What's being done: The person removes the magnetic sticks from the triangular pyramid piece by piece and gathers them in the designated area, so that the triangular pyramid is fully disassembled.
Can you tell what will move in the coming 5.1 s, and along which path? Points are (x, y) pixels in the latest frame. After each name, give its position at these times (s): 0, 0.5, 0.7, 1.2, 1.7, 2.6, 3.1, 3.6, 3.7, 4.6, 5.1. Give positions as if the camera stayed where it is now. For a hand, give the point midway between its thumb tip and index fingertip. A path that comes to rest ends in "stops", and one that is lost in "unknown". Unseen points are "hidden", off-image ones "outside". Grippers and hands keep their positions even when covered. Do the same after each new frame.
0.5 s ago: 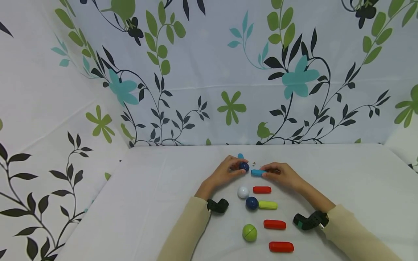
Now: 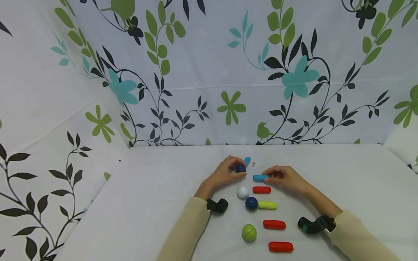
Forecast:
light blue magnetic stick: (247, 161) (249, 162) (248, 161) (254, 162) (259, 167) (259, 166) (260, 170) stops
right hand: (261, 177) (261, 179) (260, 177) (261, 167) (256, 166) (256, 166) (257, 169) (258, 169) (258, 169) (263, 169) (267, 178)

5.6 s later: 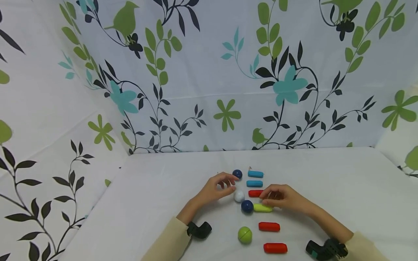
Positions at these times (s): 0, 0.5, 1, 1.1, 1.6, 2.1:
dark blue magnetic ball: (247, 207) (247, 207) (246, 208) (246, 209) (245, 212) (238, 212)
left hand: (232, 184) (240, 206) (242, 210) (243, 210) (243, 213) (236, 211)
right hand: (258, 200) (255, 207) (256, 207) (256, 208) stops

